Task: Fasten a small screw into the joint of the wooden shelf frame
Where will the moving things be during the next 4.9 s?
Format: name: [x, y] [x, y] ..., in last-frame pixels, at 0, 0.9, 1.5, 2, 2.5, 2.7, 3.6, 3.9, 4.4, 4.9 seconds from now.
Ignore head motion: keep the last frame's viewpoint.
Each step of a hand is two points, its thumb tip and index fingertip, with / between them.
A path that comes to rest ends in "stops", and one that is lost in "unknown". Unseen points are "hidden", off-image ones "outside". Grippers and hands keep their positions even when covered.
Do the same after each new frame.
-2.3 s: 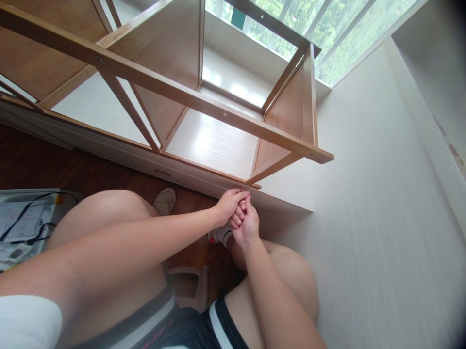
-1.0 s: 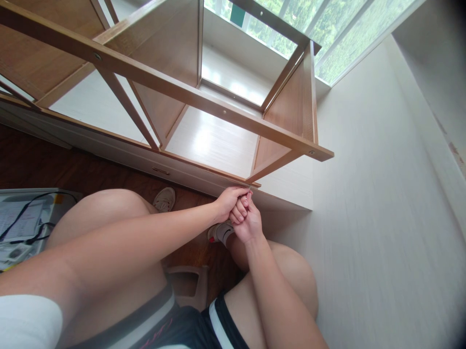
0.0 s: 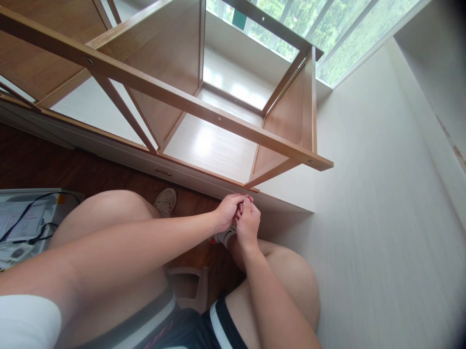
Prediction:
left hand: [248, 197]/[251, 201] [248, 196]/[250, 201] [249, 194]/[251, 199] [248, 195]/[250, 200] [249, 195]/[251, 200] [248, 195]/[251, 200] [250, 195]/[253, 200] [248, 194]/[252, 197] [247, 194]/[243, 203] [246, 187]/[247, 181]
right hand: [247, 201]/[244, 215] [247, 200]/[243, 214] [248, 199]/[247, 211] [247, 200]/[243, 213] [247, 200]/[238, 208] [247, 199]/[238, 205] [251, 198]/[249, 211] [248, 198]/[245, 211] [250, 197]/[246, 210] [248, 201]/[245, 215]

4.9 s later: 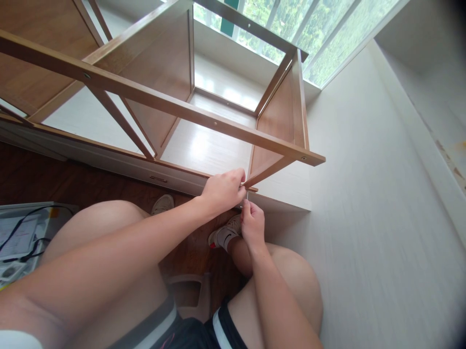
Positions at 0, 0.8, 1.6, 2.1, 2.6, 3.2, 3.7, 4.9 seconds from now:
left hand: [243, 188]/[244, 183] [244, 191]/[241, 193] [243, 190]/[240, 190] stops

